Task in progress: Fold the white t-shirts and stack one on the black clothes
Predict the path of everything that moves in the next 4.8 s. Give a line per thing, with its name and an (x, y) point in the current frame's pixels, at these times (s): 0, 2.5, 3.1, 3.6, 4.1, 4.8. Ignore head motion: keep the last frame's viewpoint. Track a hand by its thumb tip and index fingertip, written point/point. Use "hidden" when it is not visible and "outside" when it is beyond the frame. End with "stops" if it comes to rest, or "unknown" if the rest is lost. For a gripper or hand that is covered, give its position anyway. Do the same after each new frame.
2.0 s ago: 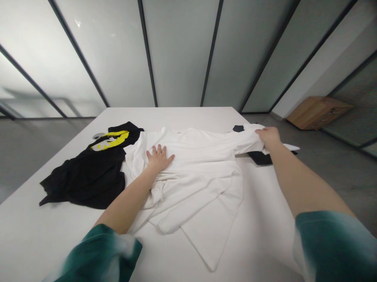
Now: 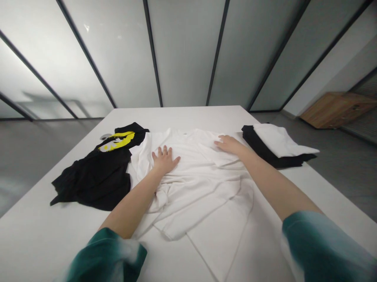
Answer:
white t-shirt: (194, 180) (182, 178) (183, 179) stops
left hand: (179, 157)/(170, 148) (118, 146)/(114, 147) (110, 143)/(109, 145) (161, 132)/(163, 130) (152, 145)/(148, 141) (138, 169)/(138, 168)
right hand: (216, 143)/(218, 139) (202, 158)/(205, 149) stops

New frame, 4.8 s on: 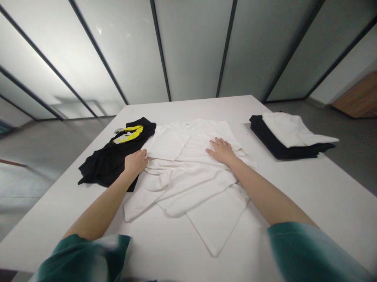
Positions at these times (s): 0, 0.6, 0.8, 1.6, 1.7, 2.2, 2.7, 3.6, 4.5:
white t-shirt: (190, 168) (193, 169) (196, 168) (195, 166) (195, 166) (198, 150) stops
left hand: (146, 158)/(146, 158) (179, 140)/(169, 135) (183, 137)/(173, 131) (180, 146)/(173, 139) (180, 146)/(173, 139) (184, 135)/(177, 129) (182, 157)/(179, 146) (160, 152)/(161, 143) (176, 145)/(170, 136)
right hand: (207, 150)/(210, 141) (207, 149)/(211, 140) (208, 147)/(214, 139) (212, 145)/(219, 137) (211, 148)/(219, 140) (213, 136)/(217, 128) (217, 156)/(222, 144) (236, 156)/(238, 147) (223, 146)/(228, 137)

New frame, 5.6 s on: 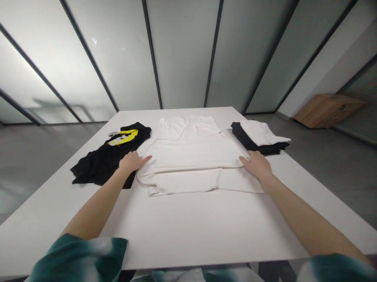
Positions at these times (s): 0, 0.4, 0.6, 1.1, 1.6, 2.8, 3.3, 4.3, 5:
white t-shirt: (190, 153) (192, 153) (192, 154) (193, 158) (192, 158) (192, 155) (192, 156) (192, 153) (189, 140)
left hand: (150, 157)/(138, 156) (149, 172)/(146, 170) (151, 171)/(148, 163) (137, 167)/(137, 165) (168, 153)/(162, 145) (168, 152)/(161, 145) (167, 154)/(161, 147) (133, 154)/(138, 144) (150, 154)/(145, 147)
right hand: (240, 157)/(246, 155) (245, 169)/(245, 169) (243, 174)/(241, 169) (261, 165)/(259, 164) (221, 154)/(221, 148) (217, 155)/(219, 147) (218, 156)/(221, 150) (261, 152)/(255, 145) (227, 154)/(229, 149)

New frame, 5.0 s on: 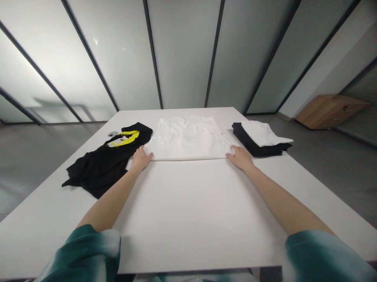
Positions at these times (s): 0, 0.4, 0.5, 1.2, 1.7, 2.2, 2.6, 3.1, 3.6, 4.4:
white t-shirt: (190, 140) (190, 146) (190, 153) (190, 156) (191, 152) (190, 147) (189, 147) stops
left hand: (150, 154)/(145, 147) (145, 166)/(145, 155) (141, 174)/(143, 159) (148, 151)/(148, 145) (142, 132)/(142, 133) (155, 128)/(153, 124) (158, 133)/(151, 123) (151, 155)/(142, 148) (147, 153)/(147, 150) (143, 155)/(140, 149)
right hand: (228, 154)/(230, 150) (237, 166)/(235, 166) (242, 175)/(241, 175) (231, 150)/(227, 148) (240, 131)/(237, 130) (222, 128)/(224, 121) (218, 131)/(223, 122) (227, 152)/(229, 146) (233, 154)/(234, 151) (235, 153)/(235, 149)

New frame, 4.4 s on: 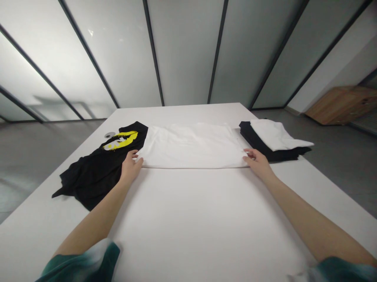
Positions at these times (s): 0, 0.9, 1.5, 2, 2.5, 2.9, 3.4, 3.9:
white t-shirt: (191, 146) (191, 147) (190, 147) (194, 147) (188, 154) (192, 157) (195, 156) (194, 159)
left hand: (141, 159)/(137, 152) (137, 157)/(135, 153) (154, 169)/(154, 158) (153, 166)/(157, 164) (176, 190)/(178, 191) (175, 143)/(176, 137) (187, 132)/(184, 129) (188, 132)/(184, 129)
right hand: (242, 156)/(242, 152) (248, 156)/(247, 154) (229, 167)/(227, 156) (212, 172)/(214, 159) (226, 156)/(224, 152) (229, 161)/(229, 163) (232, 171)/(232, 171) (213, 164)/(218, 166)

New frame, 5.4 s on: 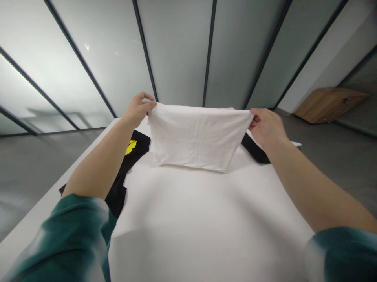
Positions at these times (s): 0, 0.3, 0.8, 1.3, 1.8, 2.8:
white t-shirt: (196, 137) (194, 136) (190, 148) (190, 152) stops
left hand: (153, 104)/(151, 99) (157, 103)/(155, 100) (155, 160)/(156, 155) (166, 165)/(165, 158) (163, 164)/(161, 157) (168, 175)/(169, 161)
right hand: (248, 110)/(257, 112) (236, 109)/(243, 106) (235, 155)/(236, 155) (219, 160)/(216, 156) (222, 161)/(218, 158) (222, 161)/(220, 155)

